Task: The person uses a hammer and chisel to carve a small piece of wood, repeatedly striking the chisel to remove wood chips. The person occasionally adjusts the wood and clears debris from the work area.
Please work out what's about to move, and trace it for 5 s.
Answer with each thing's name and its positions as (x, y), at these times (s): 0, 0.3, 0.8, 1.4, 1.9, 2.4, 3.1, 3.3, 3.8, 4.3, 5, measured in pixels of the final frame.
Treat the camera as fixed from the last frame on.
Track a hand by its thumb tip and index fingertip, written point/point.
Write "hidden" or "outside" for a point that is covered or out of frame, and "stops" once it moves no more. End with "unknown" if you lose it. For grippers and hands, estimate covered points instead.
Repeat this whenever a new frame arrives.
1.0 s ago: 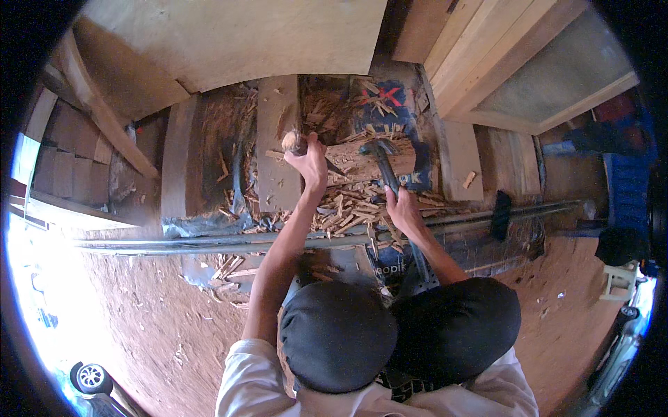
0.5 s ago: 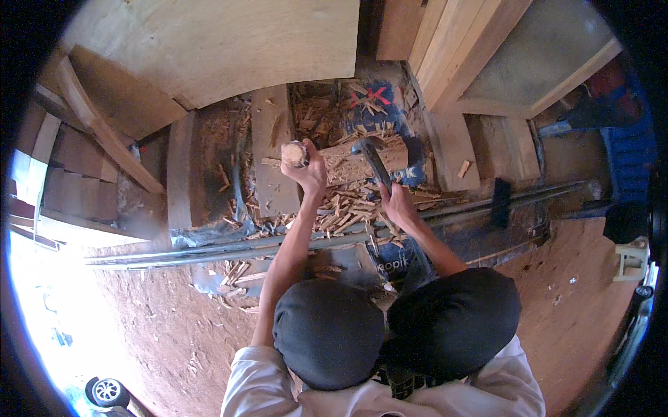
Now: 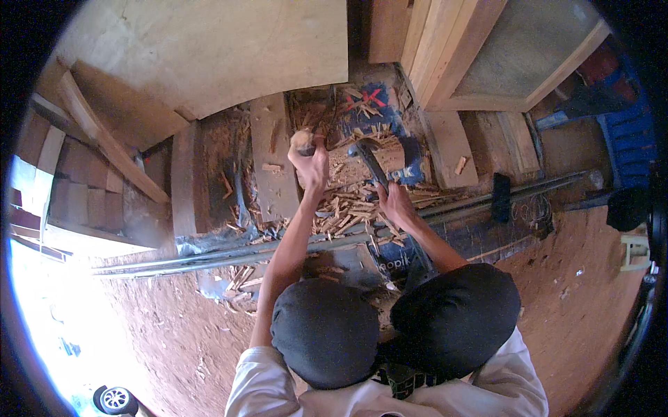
wooden-handled chisel: (308, 146) (296, 157) (308, 161) (302, 160) (276, 166) (282, 168) (284, 166) (284, 168) (285, 169) (286, 169) (297, 143)
long-handled claw hammer: (384, 185) (383, 184) (384, 184) (384, 185) (385, 183) (387, 183) (388, 183) (387, 182) (387, 183) (388, 183) (397, 163)
left hand: (317, 133)/(311, 140) (299, 135)/(293, 144) (307, 138)/(308, 150) (302, 135)/(298, 150) (268, 142)/(265, 154) (284, 146)/(277, 154) (284, 145)/(284, 157) (285, 147)/(283, 158) (290, 149)/(284, 159) (290, 149)/(290, 159) (310, 131)/(308, 142)
right hand: (376, 188)/(387, 196) (375, 190)/(386, 194) (377, 187)/(387, 199) (375, 188)/(387, 195) (378, 186)/(388, 194) (380, 186)/(388, 195) (380, 187)/(388, 195) (379, 189)/(389, 196) (379, 186)/(389, 197) (379, 186)/(388, 196) (389, 162)/(399, 174)

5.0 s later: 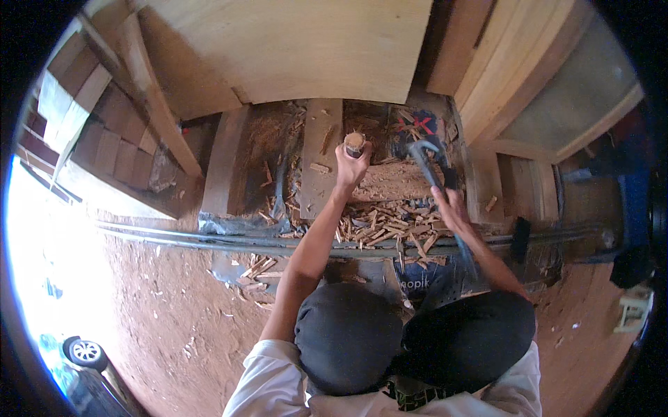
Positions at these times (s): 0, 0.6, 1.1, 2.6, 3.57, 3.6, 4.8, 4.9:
wooden-handled chisel: (354, 150) (363, 156) (366, 156) (369, 157) (366, 159) (366, 159) (372, 151) (370, 150)
long-handled claw hammer: (438, 190) (421, 151) (494, 81) (450, 131) (429, 150) (427, 164) (427, 144) (430, 152)
left hand: (368, 142)/(365, 151) (379, 151)/(373, 155) (381, 153)/(376, 155) (382, 155)/(377, 155) (381, 158)/(376, 159) (380, 159)/(376, 160) (384, 153)/(381, 148) (384, 152)/(382, 146)
right hand: (433, 187)/(437, 200) (417, 130)/(434, 152) (482, 83)/(478, 118) (450, 131)/(461, 158) (439, 127)/(448, 152) (426, 145)/(441, 164) (430, 130)/(443, 153) (424, 144)/(442, 166)

